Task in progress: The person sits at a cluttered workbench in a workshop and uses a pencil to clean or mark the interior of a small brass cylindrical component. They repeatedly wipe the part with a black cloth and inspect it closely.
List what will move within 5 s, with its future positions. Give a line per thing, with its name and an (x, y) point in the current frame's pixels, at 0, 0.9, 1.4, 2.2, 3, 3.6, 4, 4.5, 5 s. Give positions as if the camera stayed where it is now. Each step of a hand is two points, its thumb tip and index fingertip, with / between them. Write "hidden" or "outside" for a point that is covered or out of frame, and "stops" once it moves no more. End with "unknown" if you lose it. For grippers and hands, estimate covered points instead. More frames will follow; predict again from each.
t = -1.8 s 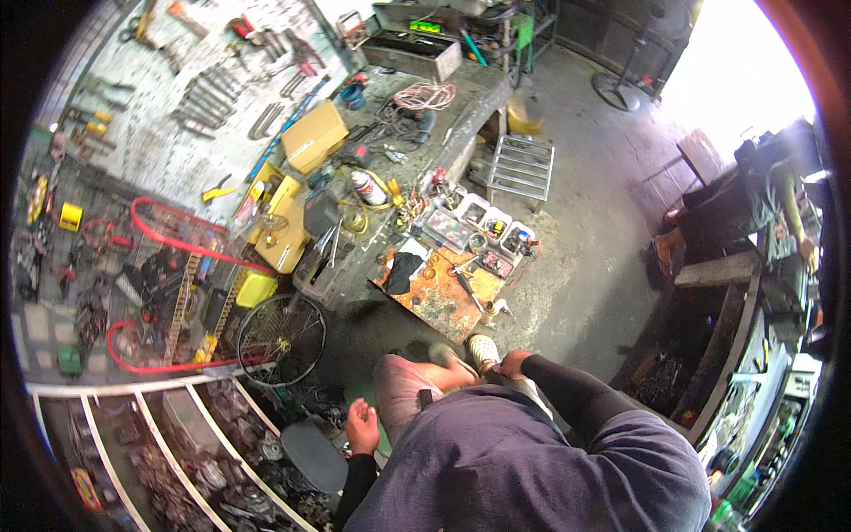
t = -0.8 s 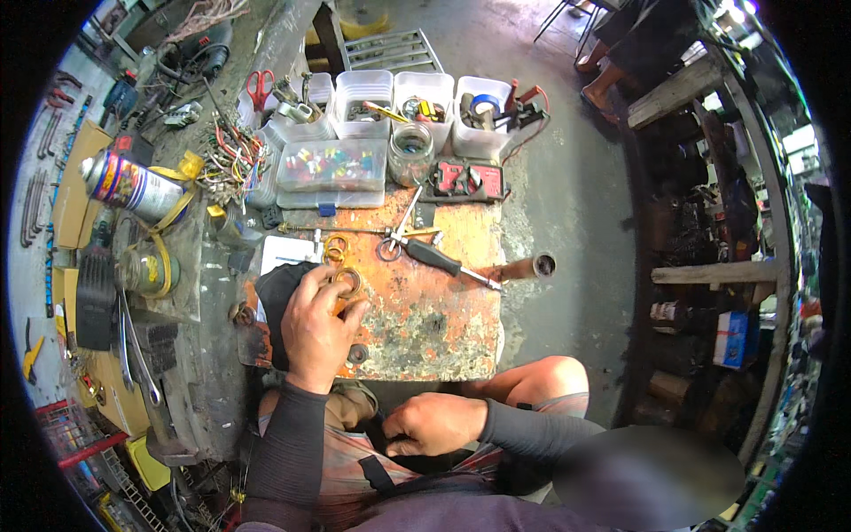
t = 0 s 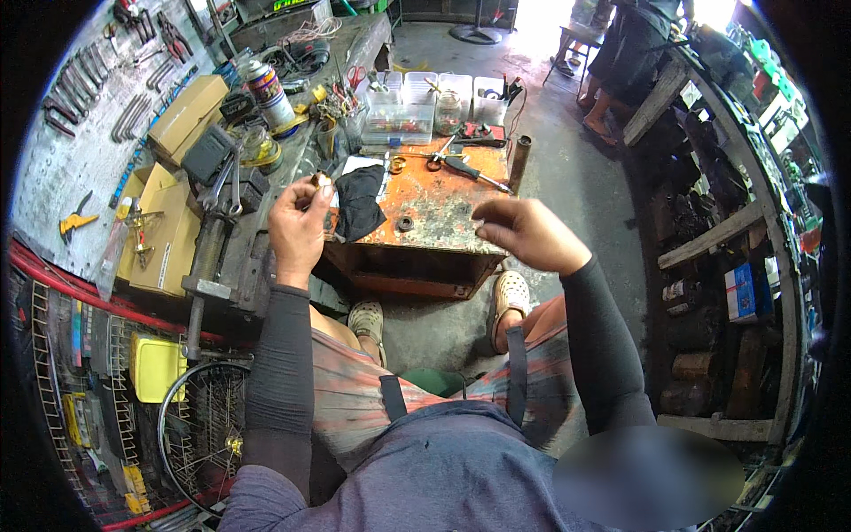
brass cylindrical ring: (320, 182) (418, 171) (389, 160) (431, 192) (318, 151) (388, 169) (401, 169) (424, 192) (423, 210)
yellow and black pencil: (433, 86) (433, 86) (433, 86) (433, 86) (433, 86) (433, 86) (451, 132) (478, 208) (471, 231)
left hand: (327, 190)/(320, 201) (424, 188)/(416, 176) (398, 171)/(381, 147) (429, 199)/(434, 167) (332, 156)/(311, 137) (396, 182)/(385, 155) (411, 180)/(400, 154) (428, 201)/(427, 176) (422, 219)/(427, 196)
right hand: (479, 231)/(476, 218) (471, 180)/(467, 167) (460, 230)/(457, 201) (440, 202)/(433, 201) (412, 193)/(412, 191) (423, 170)/(426, 163) (432, 89)/(435, 88) (463, 211)/(470, 205) (451, 233)/(447, 220)

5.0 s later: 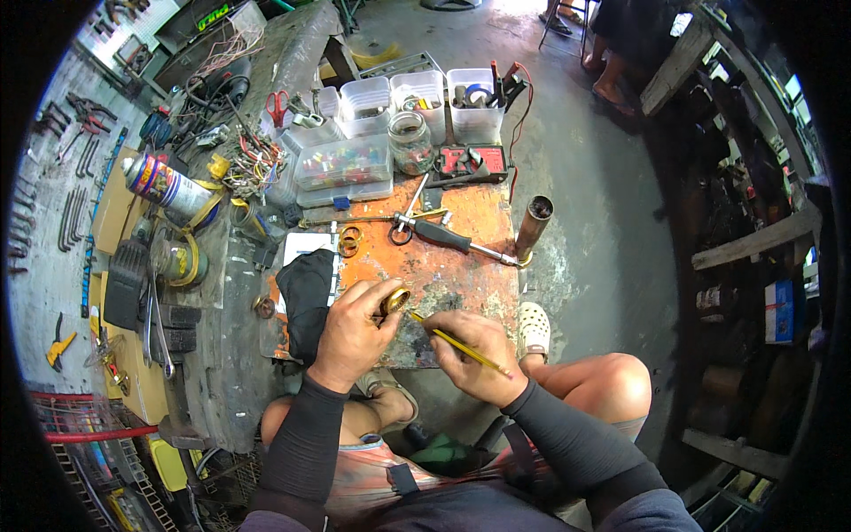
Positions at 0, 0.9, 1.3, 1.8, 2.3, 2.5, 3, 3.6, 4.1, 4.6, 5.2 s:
yellow and black pencil: (460, 346) (429, 266) (411, 262) (392, 296) (388, 300) (401, 302) (395, 336) (464, 334) (448, 342) stops
right hand: (435, 342)/(427, 325) (434, 280)/(431, 263) (426, 271)/(430, 264) (415, 306)/(414, 293) (406, 309)/(403, 298) (415, 310)/(405, 297) (427, 339)/(404, 306) (444, 324)/(439, 313) (435, 342)/(425, 323) stops

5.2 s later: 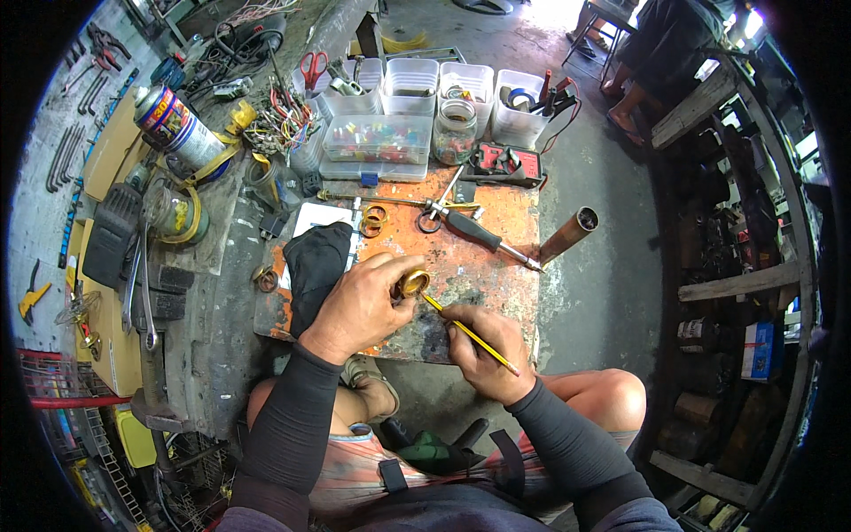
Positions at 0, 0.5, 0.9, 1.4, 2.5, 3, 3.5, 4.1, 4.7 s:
brass cylindrical ring: (414, 283) (418, 277) (419, 273) (420, 271) (421, 268) stops
yellow and black pencil: (471, 335) (471, 327) (471, 325) (472, 324) (474, 320) stops
left hand: (412, 297)/(420, 260) (406, 293)/(418, 265) (410, 290)/(419, 260) (409, 284)/(415, 256) (414, 275)/(419, 253) (417, 268)/(419, 253) (420, 266)/(420, 253) (419, 260)/(417, 248) (416, 275)/(417, 255)
right hand: (455, 332)/(447, 313) (458, 323)/(448, 304) (458, 321)/(449, 302) (460, 320)/(451, 301) (460, 315)/(451, 297) stops

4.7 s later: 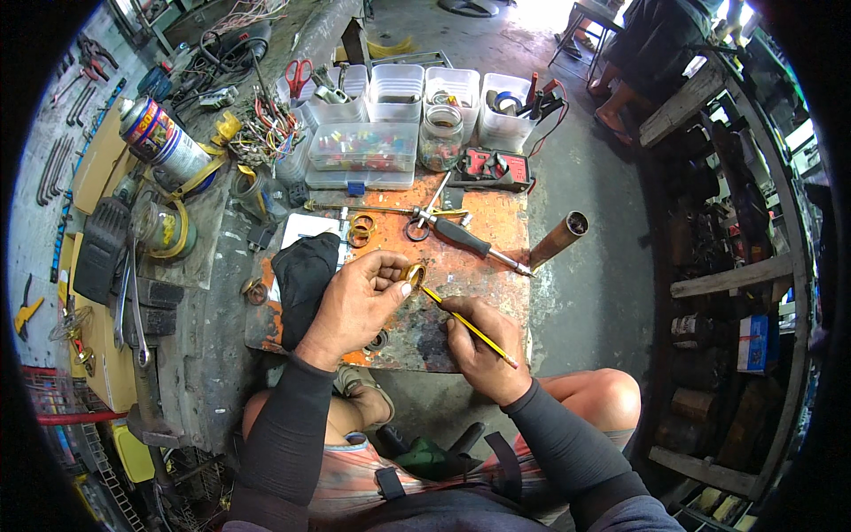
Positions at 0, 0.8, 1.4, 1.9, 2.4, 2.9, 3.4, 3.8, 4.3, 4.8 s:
brass cylindrical ring: (414, 275) (414, 277) (415, 274) (413, 274) (412, 276) (414, 276) (387, 261) (379, 255) (379, 255) (406, 269)
yellow and black pencil: (469, 327) (470, 327) (471, 325) (472, 322) (471, 326) (471, 326) (499, 295) (418, 254) (421, 247) (423, 288)
left hand: (407, 288)/(407, 267) (404, 280)/(407, 263) (403, 280)/(406, 264) (407, 289)/(406, 259) (405, 287)/(409, 262) (404, 290)/(410, 262) (377, 271)/(378, 246) (366, 271)/(363, 242) (374, 277)/(367, 235) (407, 297)/(397, 254)
right hand: (454, 322)/(447, 306) (455, 324)/(447, 308) (458, 318)/(449, 303) (457, 318)/(449, 301) (456, 322)/(447, 304) (456, 322)/(447, 304) (475, 294)/(466, 289) (443, 267)/(431, 252) (445, 264)/(445, 255) (421, 298)/(416, 270)

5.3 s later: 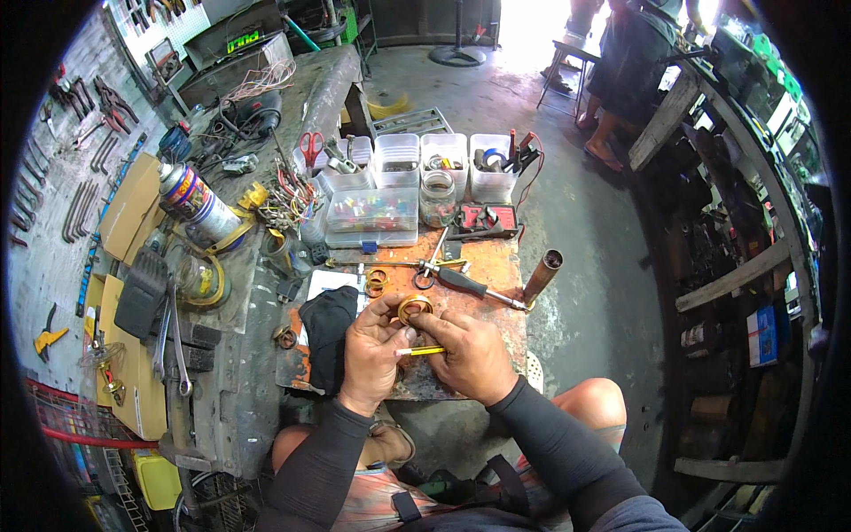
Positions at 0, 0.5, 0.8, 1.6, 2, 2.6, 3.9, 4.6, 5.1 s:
brass cylindrical ring: (415, 310) (411, 310) (418, 315) (422, 317) (420, 318) (427, 325) (408, 312) (418, 323) (434, 321)
yellow and black pencil: (422, 351) (446, 364) (466, 316) (467, 304) (466, 303) (464, 298) (406, 331) (447, 304) (458, 304)
left hand: (413, 331)/(402, 296) (407, 330)/(396, 297) (409, 333)/(402, 300) (421, 342)/(410, 320) (427, 341)/(417, 322) (434, 338)/(419, 330) (395, 305)/(413, 301) (409, 317)/(418, 305) (403, 313)/(410, 297)
right hand: (432, 347)/(417, 313) (442, 338)/(431, 312) (437, 326)/(431, 302) (437, 323)/(424, 318) (437, 321)/(422, 323) (442, 315)/(439, 337) (425, 336)/(420, 321) (424, 324)/(428, 312) (438, 323)/(440, 315)

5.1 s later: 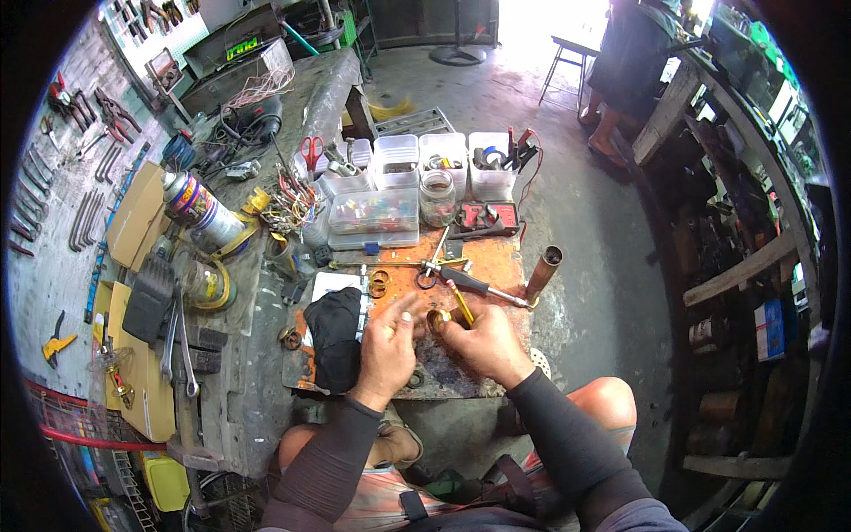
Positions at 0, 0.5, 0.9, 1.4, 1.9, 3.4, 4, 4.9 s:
brass cylindrical ring: (437, 321) (466, 321) (461, 326) (469, 320) (469, 321) (468, 319) (469, 317) (475, 315)
yellow and black pencil: (461, 303) (486, 310) (477, 318) (486, 307) (487, 308) (482, 310) (484, 308) (499, 305)
left hand: (407, 313)/(414, 297) (415, 316)/(418, 276) (416, 316)/(419, 274) (397, 316)/(393, 302) (402, 321)/(395, 304) (437, 324)/(411, 291) (420, 302)/(414, 296) (415, 296)/(411, 292)
right hand: (442, 322)/(443, 314) (469, 326)/(477, 328) (467, 333)/(478, 339) (476, 322)/(485, 326) (475, 321)/(486, 325) (479, 325)/(476, 318) (478, 324)/(472, 305) (478, 320)/(485, 315)

